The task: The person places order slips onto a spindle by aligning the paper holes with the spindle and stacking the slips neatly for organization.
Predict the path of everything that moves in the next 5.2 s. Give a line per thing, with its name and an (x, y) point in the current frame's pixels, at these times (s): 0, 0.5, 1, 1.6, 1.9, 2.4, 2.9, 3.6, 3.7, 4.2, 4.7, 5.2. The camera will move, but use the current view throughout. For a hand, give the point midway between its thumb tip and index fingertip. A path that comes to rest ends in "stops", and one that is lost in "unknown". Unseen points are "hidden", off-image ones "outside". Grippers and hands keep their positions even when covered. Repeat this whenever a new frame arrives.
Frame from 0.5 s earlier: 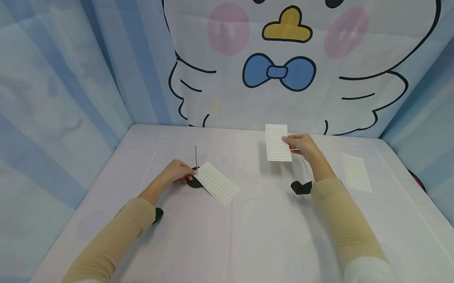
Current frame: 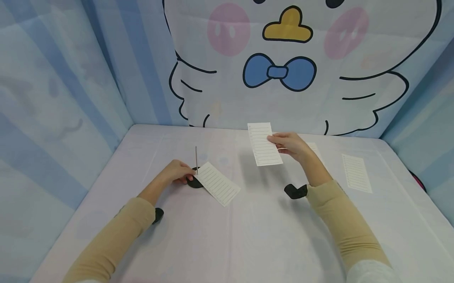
white lined order slip: (265, 144) (246, 151) (226, 160) (220, 165) (220, 165) (217, 157) (217, 160) (217, 160) (217, 160) (216, 160) (215, 165) (217, 175)
left hand: (196, 173) (189, 161) (193, 141) (198, 148) (197, 147) (193, 144) (195, 146) (195, 145) (195, 145) (195, 146) (194, 154) (196, 166)
right hand: (269, 138) (249, 144) (229, 150) (221, 154) (223, 154) (232, 160) (233, 162) (231, 163) (231, 163) (229, 165) (228, 168) (231, 176)

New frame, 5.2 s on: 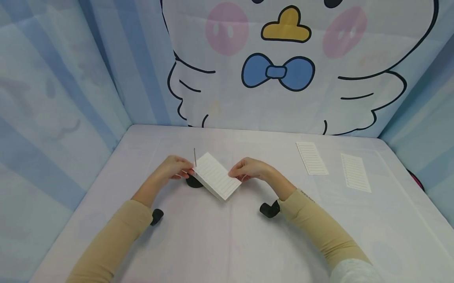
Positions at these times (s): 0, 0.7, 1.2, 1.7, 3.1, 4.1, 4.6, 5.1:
right hand: (230, 176) (231, 180) (231, 181) (232, 181) (292, 141) (313, 150) stops

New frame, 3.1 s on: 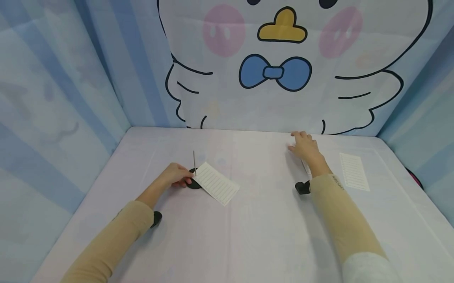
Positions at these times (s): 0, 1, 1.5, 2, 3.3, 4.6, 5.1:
white lined order slip: (308, 161) (308, 158) (308, 158) (307, 158) (306, 157) (277, 153) (258, 157)
left hand: (194, 176) (194, 176) (194, 176) (194, 176) (195, 176) (192, 173) (186, 147)
right hand: (291, 141) (311, 149) (311, 150) (310, 148) (312, 151) (282, 148) (262, 150)

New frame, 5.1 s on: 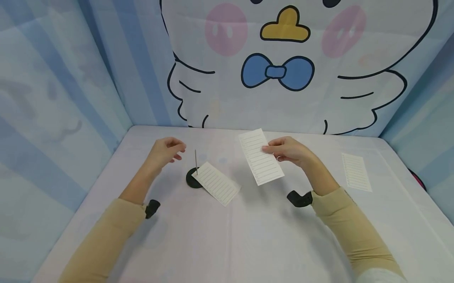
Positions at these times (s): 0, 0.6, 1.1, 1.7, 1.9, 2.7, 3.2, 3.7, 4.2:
white lined order slip: (260, 156) (243, 169) (239, 176) (231, 169) (225, 163) (218, 160) stops
left hand: (188, 146) (209, 152) (214, 161) (206, 155) (201, 151) (194, 149) stops
right hand: (263, 150) (245, 162) (241, 168) (240, 168) (240, 167) (236, 163) (234, 166) stops

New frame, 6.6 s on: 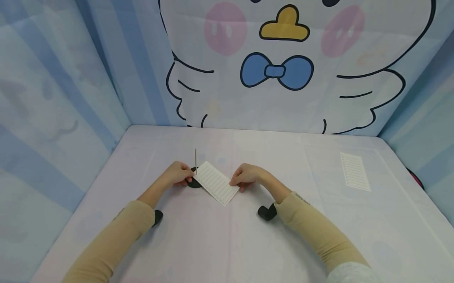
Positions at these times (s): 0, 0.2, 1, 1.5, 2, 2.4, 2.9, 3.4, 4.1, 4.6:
right hand: (232, 185) (232, 185) (262, 165) (304, 157) (341, 154) (356, 159) (360, 163) stops

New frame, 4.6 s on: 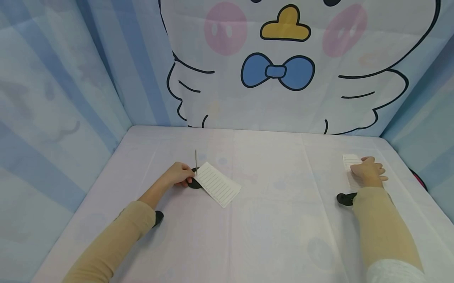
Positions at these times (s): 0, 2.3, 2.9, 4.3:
white lined order slip: (353, 171) hidden (307, 152) (238, 167)
left hand: (196, 176) (196, 176) (195, 175) (198, 151)

